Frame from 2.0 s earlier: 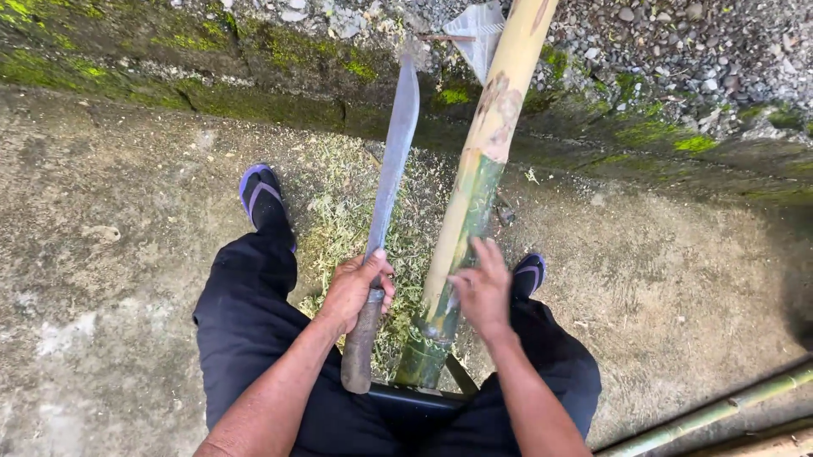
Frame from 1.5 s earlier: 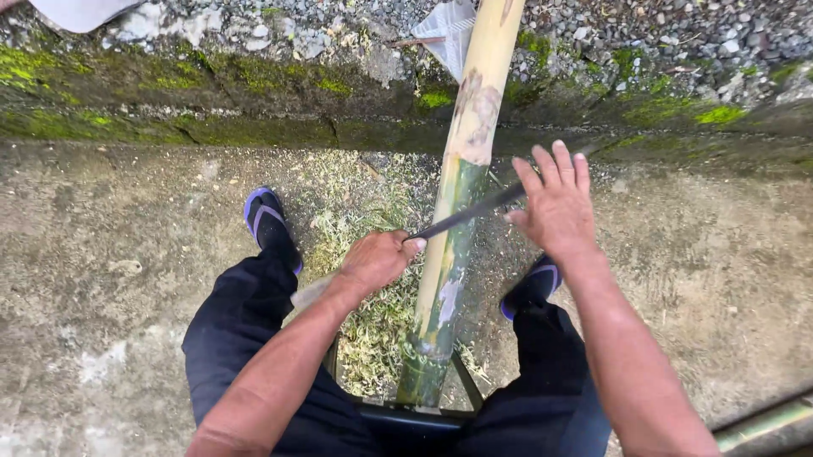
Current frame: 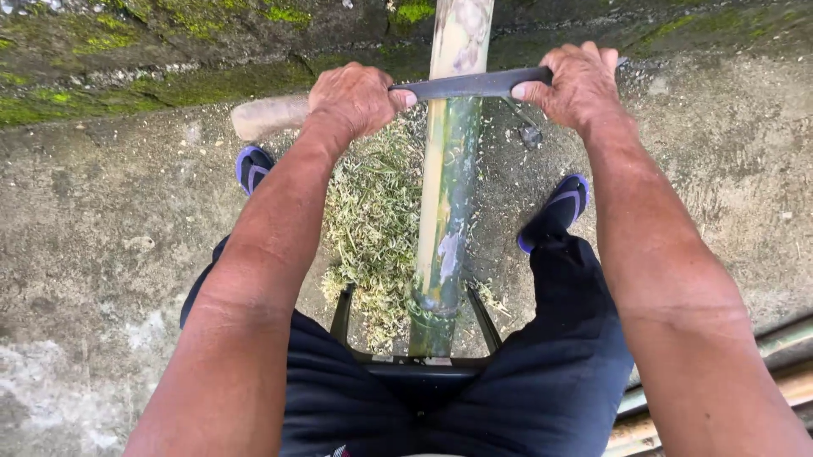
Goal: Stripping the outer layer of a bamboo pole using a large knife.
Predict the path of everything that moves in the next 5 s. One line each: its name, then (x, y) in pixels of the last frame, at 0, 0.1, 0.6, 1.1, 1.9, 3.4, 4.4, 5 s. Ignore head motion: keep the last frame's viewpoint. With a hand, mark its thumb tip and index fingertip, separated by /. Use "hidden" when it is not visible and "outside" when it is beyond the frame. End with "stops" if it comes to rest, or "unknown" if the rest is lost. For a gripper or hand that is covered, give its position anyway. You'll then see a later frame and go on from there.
large knife with wooden handle: (432, 89) (429, 105) (413, 239) (422, 169) (416, 286) (418, 156) (419, 191) (418, 198)
left hand: (416, 103)/(391, 109) (415, 111)/(389, 114) (399, 249)/(372, 258) (404, 174)/(383, 183) (404, 290)/(374, 300) (395, 162)/(365, 181) (397, 196)/(366, 210) (394, 205)/(369, 213)
right hand: (515, 104)/(537, 89) (512, 113)/(533, 98) (488, 247)/(513, 238) (499, 176)/(523, 167) (482, 292)/(502, 273) (479, 165)/(510, 151) (479, 198)/(511, 188) (473, 204)/(503, 186)

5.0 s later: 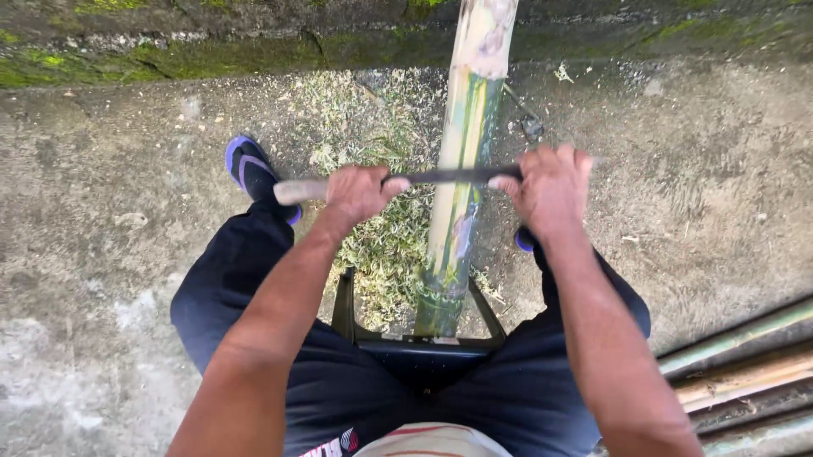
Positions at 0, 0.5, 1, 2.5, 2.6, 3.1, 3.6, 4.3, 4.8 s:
large knife with wooden handle: (434, 176) (430, 206) (444, 160) (422, 253) (433, 186) (429, 205) (433, 189) (424, 252) (445, 168)
left hand: (409, 183)/(380, 190) (402, 214)/(375, 219) (414, 170)/(387, 178) (395, 247)/(372, 248) (402, 194)/(378, 200) (400, 211)/(380, 216) (404, 195)/(379, 207) (394, 243)/(380, 250) (416, 175)/(392, 188)
right hand: (491, 184)/(520, 168) (482, 219)/(512, 205) (497, 173)/(535, 160) (476, 256)/(508, 248) (484, 200)/(522, 192) (477, 213)/(512, 200) (487, 204)/(525, 195) (478, 252)/(512, 239) (504, 178)/(538, 160)

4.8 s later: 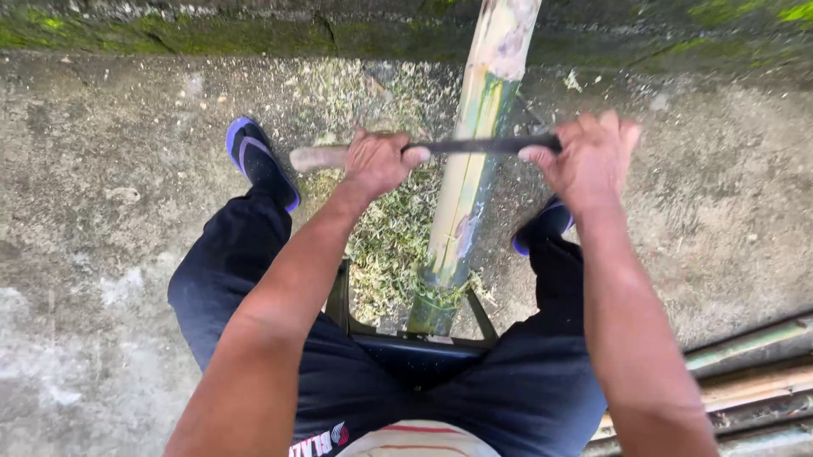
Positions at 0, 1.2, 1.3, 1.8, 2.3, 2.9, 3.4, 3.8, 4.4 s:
large knife with wooden handle: (460, 146) (453, 162) (452, 160) (456, 155) (418, 243) (448, 175) (456, 181) (458, 157) (430, 229)
left hand: (430, 152)/(402, 165) (415, 159)/(399, 164) (415, 157)/(400, 166) (415, 165)/(397, 169) (390, 241)/(379, 236) (413, 175)/(396, 189) (419, 183)/(399, 193) (418, 172)/(398, 182) (399, 229)/(380, 240)
right hand: (520, 159)/(555, 143) (505, 160)/(540, 145) (504, 165)/(535, 153) (504, 167)/(536, 148) (470, 262)/(506, 248) (506, 187)/(542, 175) (510, 199)/(545, 192) (502, 176)/(539, 162) (478, 246)/(513, 231)

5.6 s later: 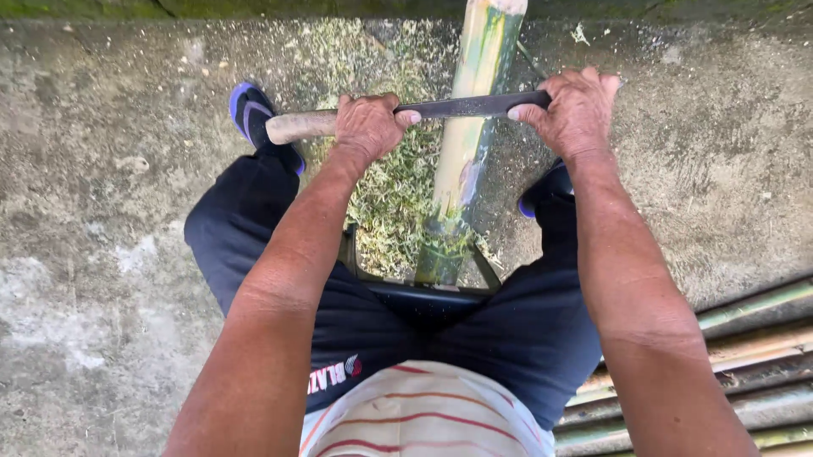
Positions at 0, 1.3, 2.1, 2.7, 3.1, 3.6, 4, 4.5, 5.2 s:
large knife with wooden handle: (445, 108) (422, 206) (431, 220) (443, 154) (443, 166) (443, 182) (445, 189) (439, 213) (437, 207)
left hand: (421, 117)/(397, 124) (406, 209)/(389, 212) (411, 213)/(393, 218) (418, 168)/(402, 171) (418, 171)/(403, 179) (420, 182)/(403, 193) (420, 189)/(403, 187) (420, 209)/(400, 215) (415, 199)/(400, 206)
right hand: (512, 122)/(534, 107) (489, 223)/(518, 205) (497, 222)/(526, 207) (492, 172)/(522, 155) (488, 178)/(522, 164) (492, 192)/(522, 181) (496, 200)/(524, 183) (490, 226)/(521, 214) (476, 211)/(504, 194)

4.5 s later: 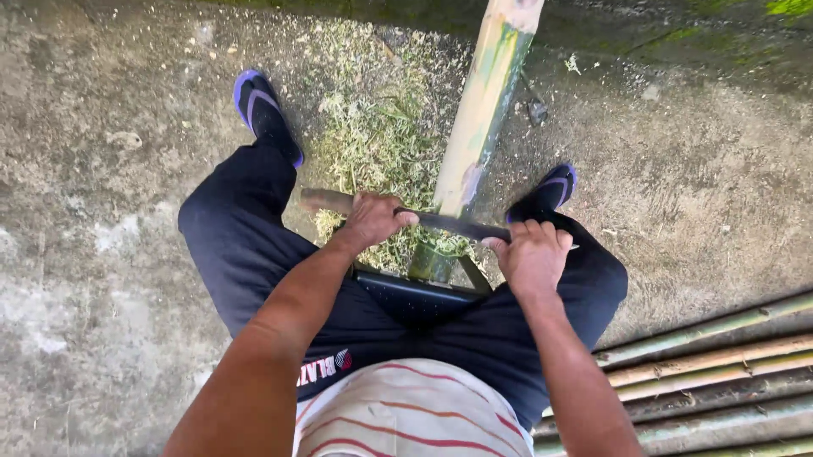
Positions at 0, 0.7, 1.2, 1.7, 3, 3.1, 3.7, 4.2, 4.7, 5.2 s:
large knife with wooden handle: (438, 221) (436, 215) (433, 222) (458, 117) (451, 162) (452, 155) (472, 77) (476, 71) (488, 44) (488, 30)
left hand: (420, 217)/(398, 221) (414, 207)/(397, 213) (416, 215)/(393, 217) (440, 118)/(410, 132) (387, 159)/(382, 146) (384, 150)/(380, 140) (400, 58)/(399, 57) (412, 55)/(403, 42) (414, 31)/(408, 31) (402, 27)/(400, 22)
right hand: (487, 236)/(515, 226) (476, 221)/(502, 207) (485, 232)/(507, 221) (513, 138)/(533, 131) (541, 175)/(549, 145) (542, 167)/(548, 138) (576, 83)/(572, 74) (583, 77)/(580, 55) (589, 51)/(587, 37) (592, 36)/(591, 8)

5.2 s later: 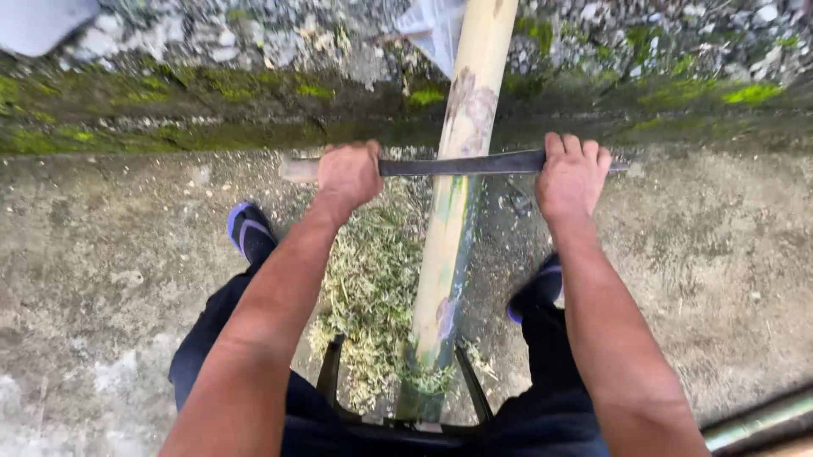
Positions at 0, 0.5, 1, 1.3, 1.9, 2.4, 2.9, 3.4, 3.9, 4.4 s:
large knife with wooden handle: (452, 166) (448, 254) (445, 228) (449, 216) (445, 209) (457, 200) (459, 216) (442, 235) (438, 192) (446, 198)
left hand: (369, 168)/(367, 163) (365, 240)/(375, 242) (362, 244)/(374, 235) (362, 230)/(373, 219) (362, 199)/(378, 191) (367, 209)/(380, 199) (369, 209)/(384, 203) (361, 223)/(369, 219) (373, 206)/(362, 198) (361, 196)/(361, 192)
right hand: (557, 167)/(552, 142) (543, 256)/(542, 236) (529, 238)/(528, 219) (527, 224)/(527, 204) (537, 207)/(538, 188) (542, 190)/(543, 184) (545, 209)/(548, 185) (546, 227)/(543, 199) (548, 186)/(547, 168) (554, 188)/(550, 171)

